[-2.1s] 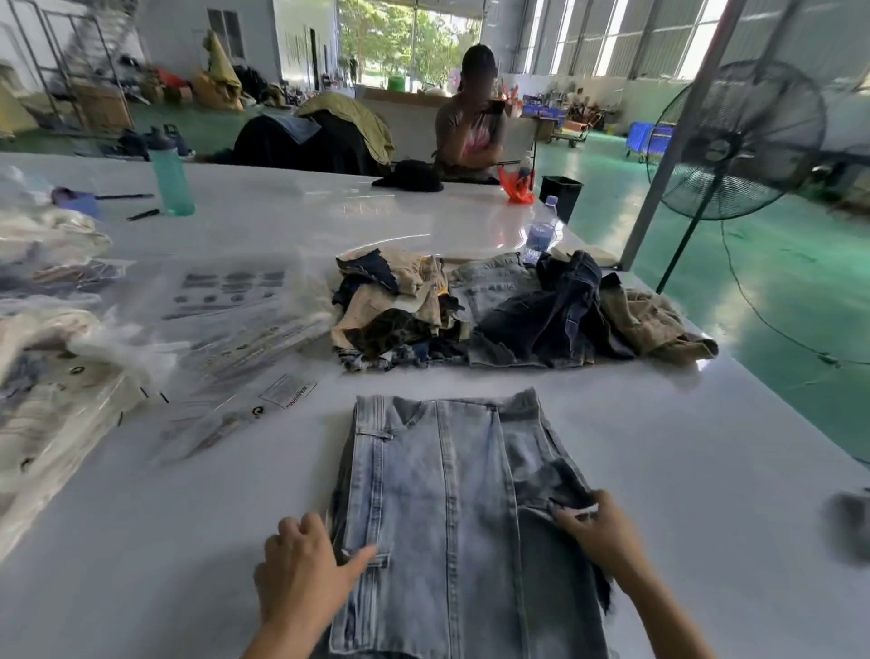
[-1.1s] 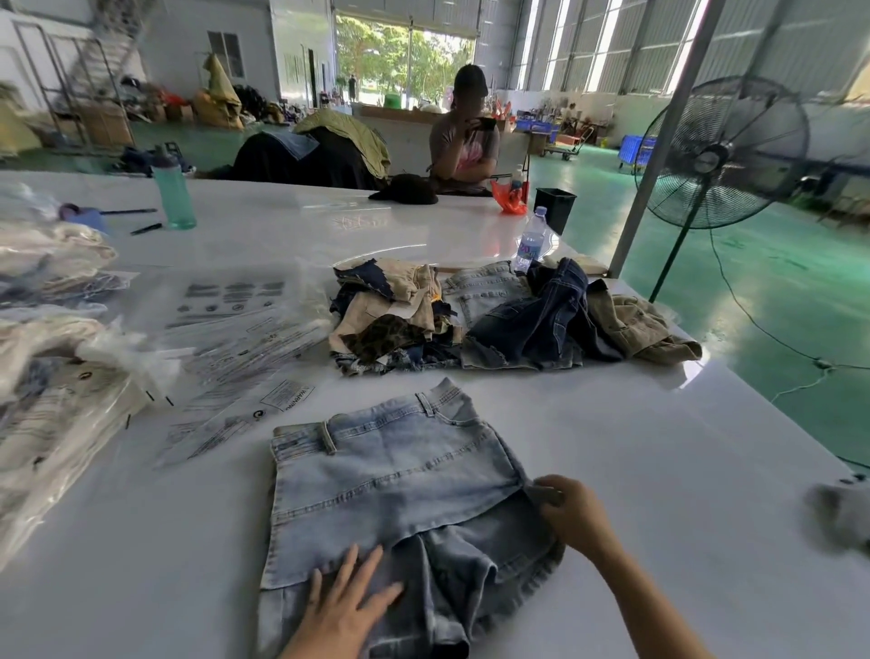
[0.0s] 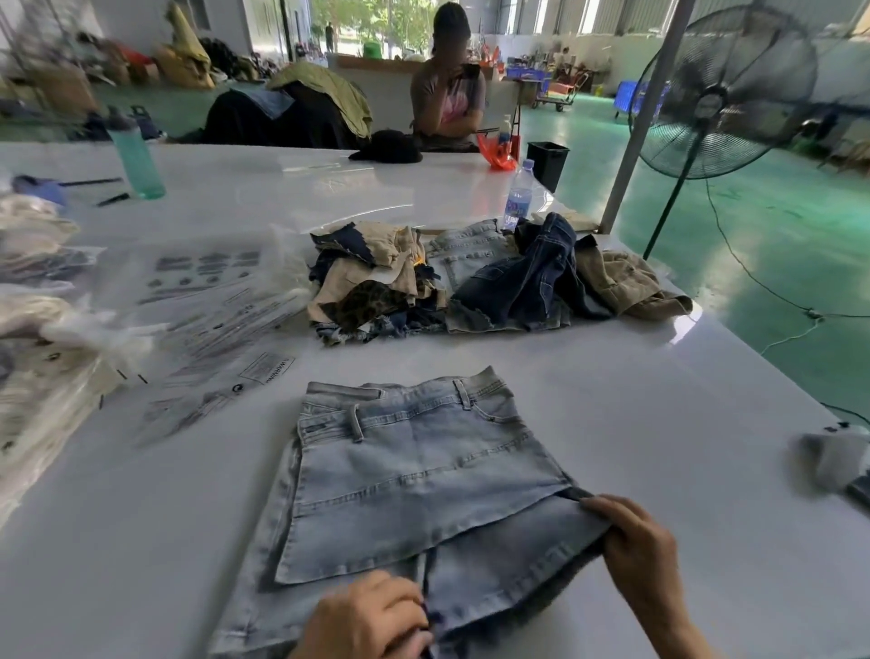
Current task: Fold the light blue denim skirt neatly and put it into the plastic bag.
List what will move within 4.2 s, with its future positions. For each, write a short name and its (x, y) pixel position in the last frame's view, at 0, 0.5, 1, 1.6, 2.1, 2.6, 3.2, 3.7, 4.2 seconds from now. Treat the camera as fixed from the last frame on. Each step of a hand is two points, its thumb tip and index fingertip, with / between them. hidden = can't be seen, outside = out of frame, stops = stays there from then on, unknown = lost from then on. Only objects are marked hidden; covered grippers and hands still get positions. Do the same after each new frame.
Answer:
light blue denim skirt: (415, 510) (438, 513) (393, 507) (402, 523) (434, 506) (426, 478) (426, 454) (420, 477) (427, 464)
left hand: (431, 606)/(416, 614) (304, 628)/(310, 657) (156, 604)/(221, 559) (320, 512)/(289, 521) (341, 423)/(354, 412) (393, 405)/(393, 395) (353, 381)/(327, 384) (351, 389)/(319, 391) (397, 424)/(373, 393)
right hand: (612, 540)/(580, 514) outside/(426, 649) (435, 601)/(437, 608) (515, 492)/(531, 469) (519, 411)/(510, 399) (447, 420)/(453, 403) (488, 388)/(494, 382) (501, 413)/(527, 421) (441, 453)/(445, 429)

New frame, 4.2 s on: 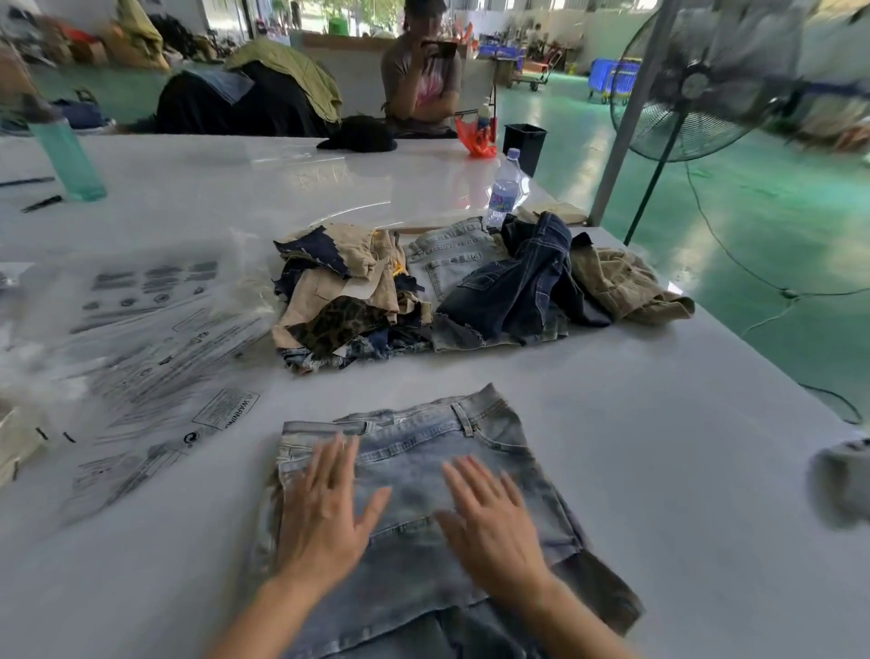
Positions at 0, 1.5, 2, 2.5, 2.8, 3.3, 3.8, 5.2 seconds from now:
light blue denim skirt: (421, 530) (413, 540) (402, 574) (478, 567) (558, 542) (569, 560) (539, 570) (534, 558)
left hand: (383, 487)/(353, 443) (382, 547)/(366, 499) (306, 512)/(322, 515) (385, 568)/(385, 558) (359, 554)/(373, 535) (401, 524)/(397, 539) (358, 594)/(357, 574) (559, 632)/(537, 590)
right hand: (436, 516)/(439, 480) (419, 639)/(441, 589) outside/(360, 656) (374, 517)/(380, 463) (407, 531)/(399, 464) (452, 511)/(443, 483) (402, 641)/(387, 588) (706, 555)/(703, 529)

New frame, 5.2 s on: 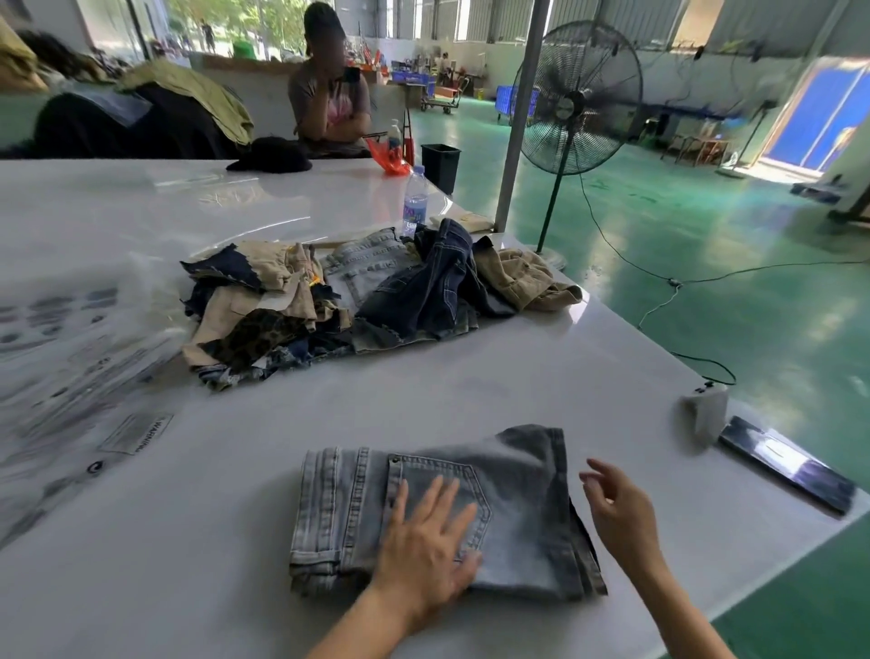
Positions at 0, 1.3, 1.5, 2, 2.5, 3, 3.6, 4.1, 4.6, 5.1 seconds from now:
light blue denim skirt: (449, 516) (460, 481) (466, 479) (447, 529) (417, 524) (388, 508) (369, 480) (338, 542) stops
clear printed plastic bag: (68, 428) (68, 428) (68, 428) (68, 428) (68, 428) (68, 428) (156, 501) (161, 500) (38, 627) (13, 643)
left hand: (471, 572)/(455, 545) (461, 539)/(455, 507) (357, 485)/(320, 439) (338, 516)/(296, 488) (368, 529)/(341, 473) (213, 486)/(219, 467) (311, 456)/(304, 456) outside (182, 519)/(158, 528) (273, 535)/(269, 549)
right hand: (588, 487)/(586, 468) (530, 422)/(533, 389) (378, 477)/(370, 436) (493, 450)/(508, 442) (394, 483)/(396, 441) (349, 479)/(357, 439) (352, 480)/(360, 438) (327, 473)/(348, 423) (280, 488)/(303, 469) (265, 521)/(275, 534)

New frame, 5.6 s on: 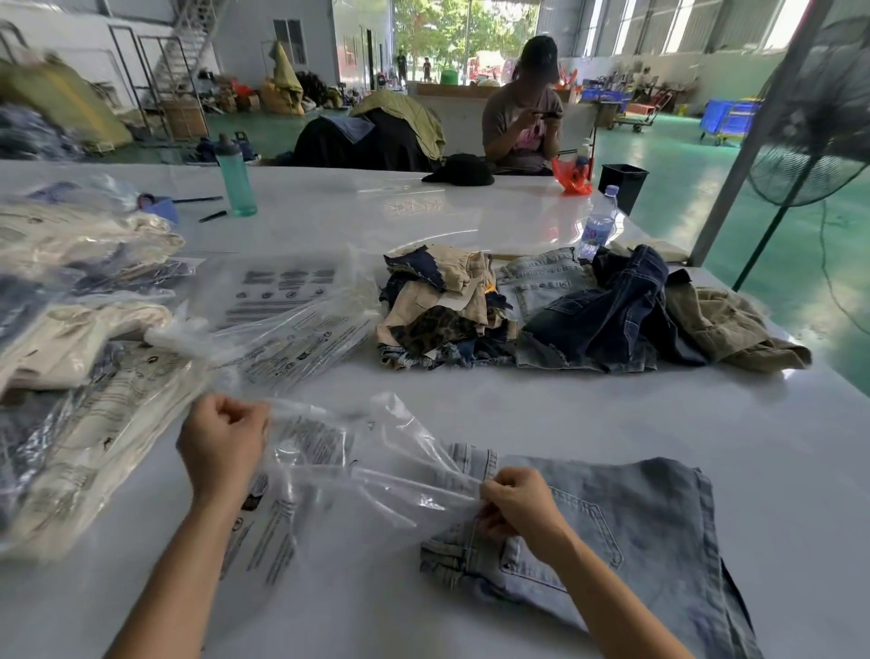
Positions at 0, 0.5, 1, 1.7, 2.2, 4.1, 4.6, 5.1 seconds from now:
light blue denim skirt: (591, 550) (580, 545) (586, 546) (572, 489) (507, 520) (322, 531) (315, 523) (363, 490)
clear printed plastic bag: (306, 510) (254, 520) (251, 498) (240, 505) (271, 519) (294, 528) (293, 517) (348, 499)
left hand: (258, 406)/(247, 411) (400, 462)/(380, 471) (422, 524)/(407, 507) (415, 521)/(410, 492) (437, 496)/(444, 428) (470, 483)/(470, 449) (466, 605)/(476, 559) (540, 565)/(540, 526)
right hand: (482, 491)/(483, 500) (525, 483)/(536, 437) (540, 539)/(538, 531) (559, 508)/(559, 452) (487, 516)/(482, 478) (497, 452)/(497, 419) (498, 425)/(496, 425) (526, 408)/(521, 425)

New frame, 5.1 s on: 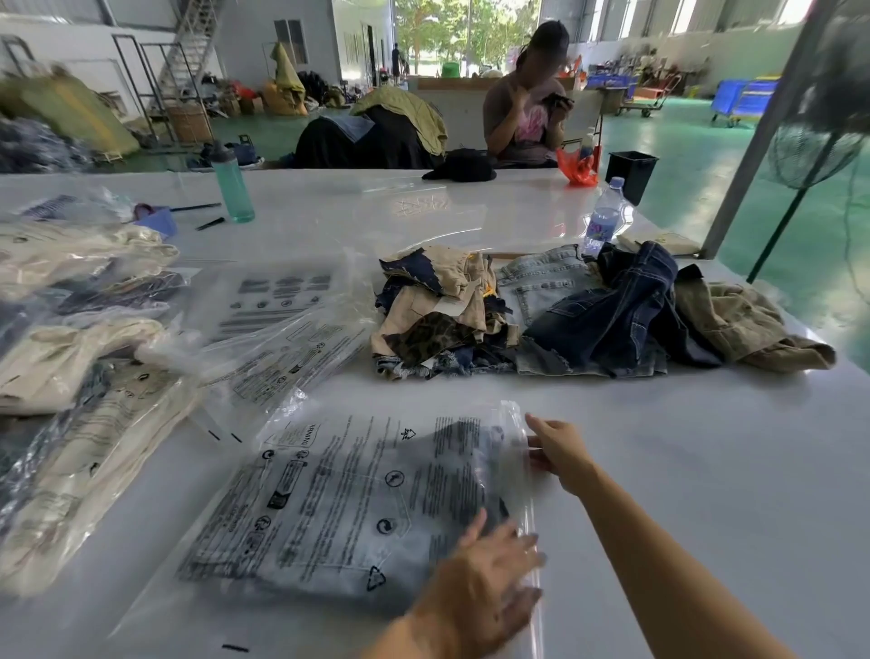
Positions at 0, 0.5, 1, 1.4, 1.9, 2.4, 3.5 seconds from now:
light blue denim skirt: (347, 523) (357, 524) (383, 503) (383, 503) (383, 503) (358, 519) (382, 536)
clear printed plastic bag: (333, 530) (343, 520) (361, 493) (369, 494) (371, 493) (358, 506) (389, 519)
left hand: (540, 598)/(540, 554) (492, 453)/(497, 443) (502, 382)/(504, 387) (509, 376)/(506, 385) (455, 330)/(455, 342) (515, 561)/(493, 494) (339, 505)/(328, 480)
right hand: (525, 421)/(521, 439) (506, 396)/(502, 401) (512, 386)/(511, 386) (509, 389)/(509, 403) (570, 652)/(580, 656) (568, 510)/(568, 509) (431, 560)/(446, 530)

